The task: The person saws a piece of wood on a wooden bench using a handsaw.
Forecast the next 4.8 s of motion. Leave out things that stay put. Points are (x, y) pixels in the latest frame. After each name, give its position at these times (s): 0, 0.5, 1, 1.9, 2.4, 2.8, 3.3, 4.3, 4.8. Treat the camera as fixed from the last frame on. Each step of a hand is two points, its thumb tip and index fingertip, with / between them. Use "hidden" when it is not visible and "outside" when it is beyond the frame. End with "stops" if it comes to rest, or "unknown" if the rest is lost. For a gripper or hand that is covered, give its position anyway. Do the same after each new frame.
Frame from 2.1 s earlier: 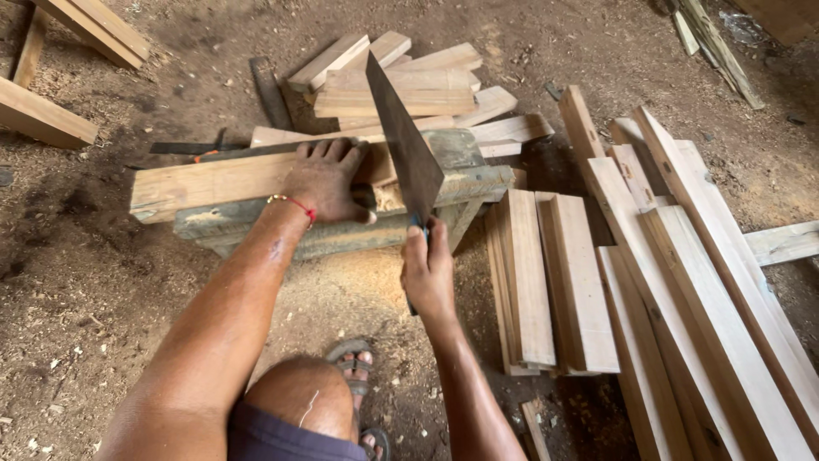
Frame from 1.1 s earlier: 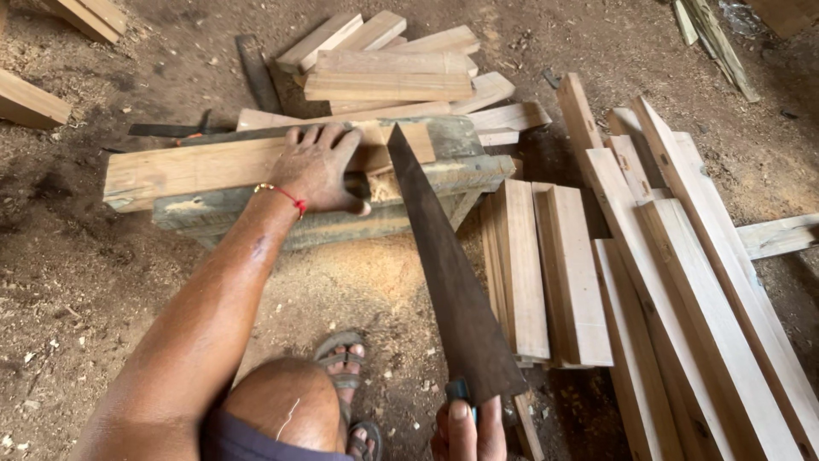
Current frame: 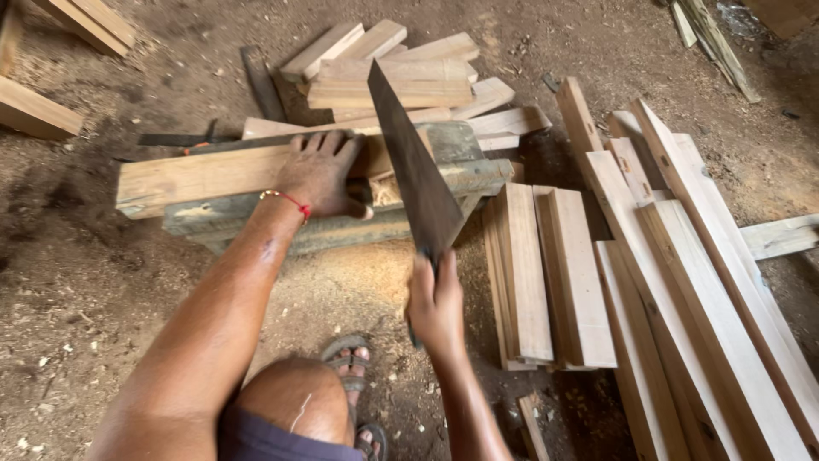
handsaw: (418, 182) (449, 288) (447, 285) (441, 265) (449, 296) (433, 224) (455, 314) (411, 166) (435, 245)
right hand: (419, 263)/(429, 250) (458, 399)/(453, 388) (450, 398)/(444, 381) (447, 369)/(441, 371) (453, 395)/(455, 366) (434, 311)/(429, 322) (479, 416)/(482, 410) (412, 246)/(422, 236) (439, 335)/(455, 318)

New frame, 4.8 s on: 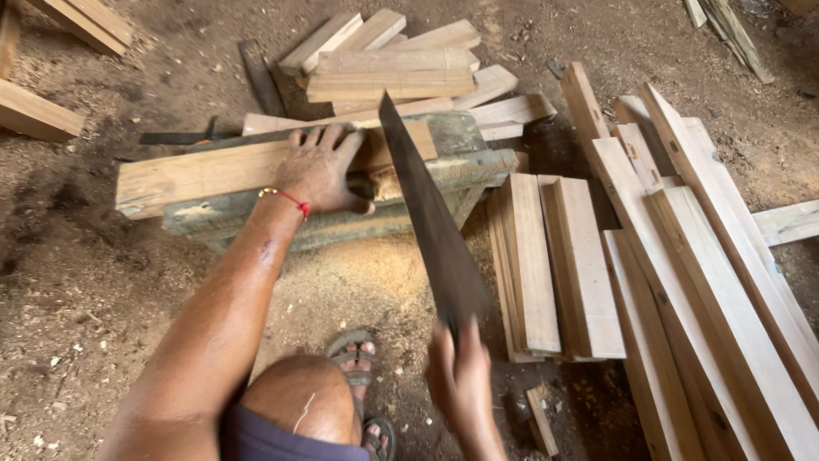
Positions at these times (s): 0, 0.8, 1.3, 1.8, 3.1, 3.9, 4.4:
handsaw: (438, 238) (453, 289) (455, 292) (420, 173) (416, 172) (445, 262) (412, 159)
right hand: (443, 329)/(460, 312) (456, 379)/(458, 370) (457, 387)/(456, 384) (425, 263)/(437, 245) (422, 257)/(430, 247) (446, 355)/(439, 366) (421, 246)/(430, 232)

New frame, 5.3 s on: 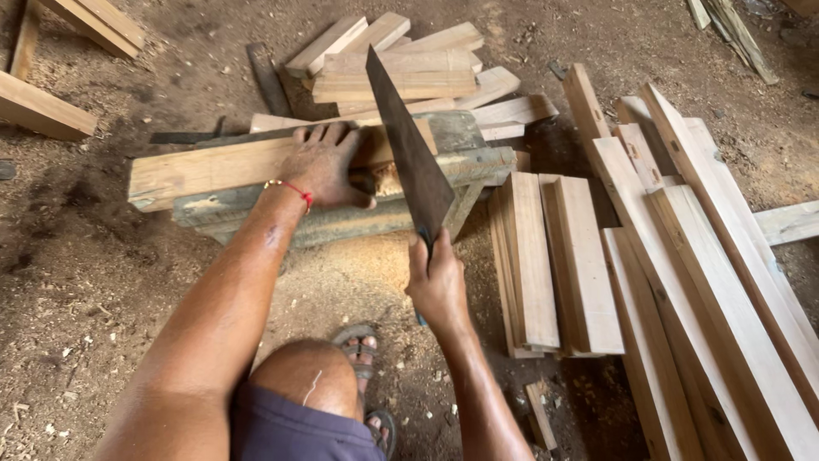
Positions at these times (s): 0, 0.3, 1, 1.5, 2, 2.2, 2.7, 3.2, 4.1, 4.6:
handsaw: (415, 164) (442, 286) (481, 342) (488, 341) (497, 329) (477, 292) (441, 279) (436, 245) (449, 273) (439, 268)
left hand: (370, 215)/(358, 132) (375, 210)/(360, 127) (380, 160)/(355, 111) (384, 173)/(369, 139) (376, 133)/(363, 128) (375, 146)/(358, 131) (377, 213)/(349, 122) (377, 212)/(353, 126) (380, 211)/(354, 123) (378, 205)/(355, 122)
right hand: (421, 250)/(433, 239) (456, 379)/(450, 379) (476, 418)/(487, 405) (484, 416)/(491, 403) (493, 412)/(495, 397) (495, 403)/(495, 381) (446, 380)/(448, 362) (447, 338)/(438, 346) (458, 371)/(457, 365) (448, 364)/(436, 369)

